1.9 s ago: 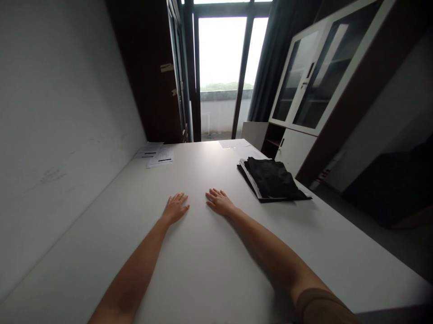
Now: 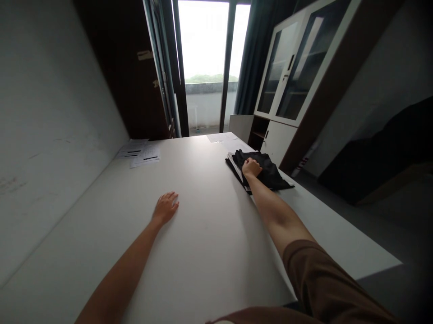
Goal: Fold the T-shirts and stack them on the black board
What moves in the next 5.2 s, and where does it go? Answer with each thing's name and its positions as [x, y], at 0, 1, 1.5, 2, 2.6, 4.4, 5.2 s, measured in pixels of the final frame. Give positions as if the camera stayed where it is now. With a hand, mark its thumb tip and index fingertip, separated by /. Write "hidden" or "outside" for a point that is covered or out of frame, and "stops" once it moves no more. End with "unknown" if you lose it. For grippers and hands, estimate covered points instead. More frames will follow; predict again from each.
plain black T-shirt: [262, 168] [179, 212] [101, 228] [79, 226] stops
black T-shirt with yellow and white print: hidden [262, 173] [262, 173] [265, 172] [209, 187] hidden [86, 213]
white T-shirt: hidden hidden hidden hidden [270, 172] [264, 169] [172, 221]
left hand: [177, 202]/[178, 195] [203, 210]/[206, 200] [127, 205]/[128, 197] [105, 230]/[108, 225] [132, 204]/[134, 200] unknown
right hand: [246, 162]/[245, 163] [223, 176]/[220, 178] [234, 170]/[231, 172] [243, 164]/[243, 167] [196, 213]/[194, 210] [241, 161]/[240, 162] [212, 185]/[211, 189]

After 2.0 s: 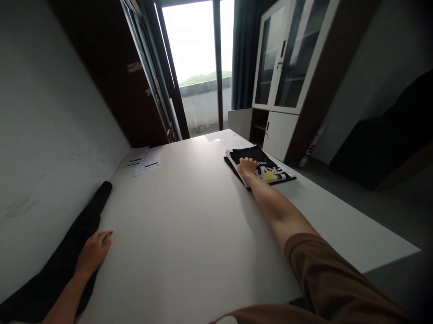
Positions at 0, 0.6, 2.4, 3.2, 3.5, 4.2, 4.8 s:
black T-shirt with yellow and white print: [261, 167] [200, 189] hidden [90, 224] stops
white T-shirt: hidden [262, 167] [261, 164] [172, 224] [145, 223] [113, 224] [119, 218]
white T-shirt: hidden hidden hidden [259, 165] [259, 165] [260, 163] [197, 184]
left hand: [111, 239]/[114, 234] [133, 212]/[136, 208] unknown
right hand: [240, 161]/[240, 163] [193, 215]/[190, 212] [237, 158]/[236, 159] [208, 186]/[208, 190] [222, 176]/[221, 179] [236, 162]/[238, 162] [192, 210]/[189, 211]

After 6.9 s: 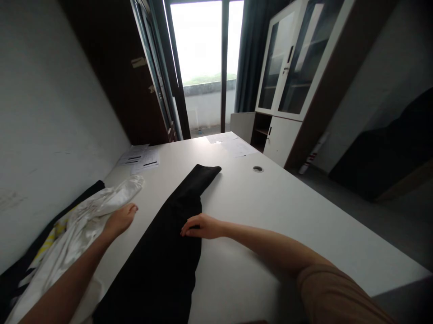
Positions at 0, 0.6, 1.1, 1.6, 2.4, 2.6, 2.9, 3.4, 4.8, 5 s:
black T-shirt with pink lettering: [169, 243] [175, 235] [121, 252] [103, 240] [95, 230] [93, 227] [84, 256] stops
left hand: [135, 207]/[137, 211] [207, 198]/[205, 191] [125, 214]/[125, 208] [142, 234]/[139, 242] [144, 195]/[142, 191] [128, 193]/[126, 191] [139, 215]/[140, 217] [107, 270]/[91, 286] [184, 211]/[183, 200] [184, 211]/[183, 200]
right hand: [187, 236]/[183, 238] [215, 188]/[213, 190] [211, 192]/[209, 195] [207, 198]/[205, 201] [206, 199]/[204, 201] [205, 198]/[203, 202] [206, 199]/[205, 202] [211, 193]/[209, 194] [196, 209]/[194, 199] [197, 209]/[194, 199]

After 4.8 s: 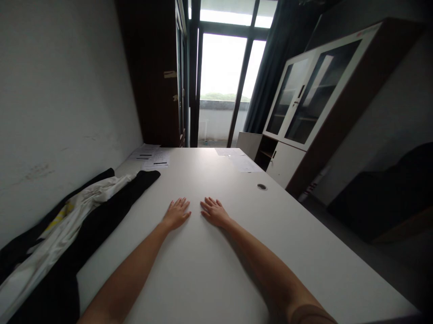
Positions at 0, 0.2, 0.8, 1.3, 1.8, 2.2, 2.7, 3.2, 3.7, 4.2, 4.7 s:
black T-shirt with pink lettering: [88, 238] [88, 238] [88, 238] [88, 238] [88, 238] [88, 238] [88, 238] [88, 238] [88, 238] [108, 224] [145, 242]
left hand: [190, 212]/[190, 202] [190, 212]/[190, 202] [190, 212]/[190, 202] [190, 212]/[190, 202] [190, 212]/[190, 203] [190, 212]/[190, 202] [190, 212]/[191, 202] [191, 213]/[191, 202] [134, 196]/[135, 195] [122, 202]/[121, 201] [177, 202]/[175, 204]

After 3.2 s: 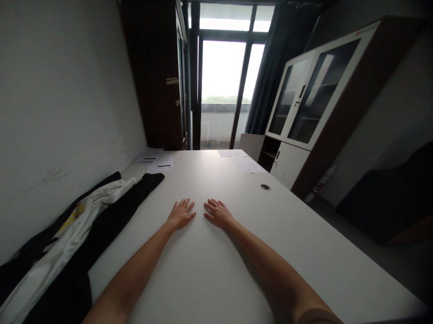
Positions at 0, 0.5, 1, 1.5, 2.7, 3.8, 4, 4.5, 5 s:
black T-shirt with pink lettering: [96, 241] [96, 241] [122, 224] [162, 241] [193, 229] [201, 231] [216, 235] [216, 239] [209, 235]
left hand: [195, 214]/[195, 204] [140, 198]/[141, 197] [129, 204]/[127, 203] [182, 203]/[180, 206] [200, 185]/[200, 178] [206, 225]/[203, 227] [214, 223]/[215, 228] [209, 210]/[210, 205] [195, 205]/[195, 202]
right hand: [205, 215]/[205, 204] [208, 213]/[205, 206] [210, 212]/[206, 206] [210, 212]/[206, 205] [217, 199]/[214, 200] [227, 194]/[226, 196] [226, 196]/[226, 198] [217, 199]/[218, 198] [233, 197]/[231, 196]

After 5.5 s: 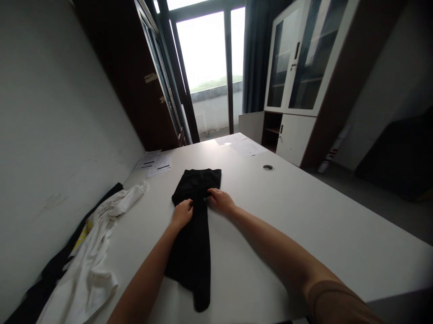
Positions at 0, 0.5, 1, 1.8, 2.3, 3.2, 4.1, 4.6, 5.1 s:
black T-shirt with pink lettering: [194, 229] [201, 231] [201, 231] [202, 231] [202, 228] [194, 221] [188, 215] [190, 215] [190, 206]
left hand: [193, 206]/[194, 206] [210, 212]/[217, 210] [200, 213]/[201, 208] [204, 218]/[206, 218] [194, 215]/[183, 223] [194, 201]/[194, 195] unknown
right hand: [211, 197]/[207, 192] [215, 193]/[212, 188] [215, 193]/[215, 193] [215, 196]/[212, 191] [214, 192]/[214, 186] [204, 203]/[205, 196] [216, 187]/[217, 189] [207, 188]/[206, 186] [238, 166]/[236, 167]

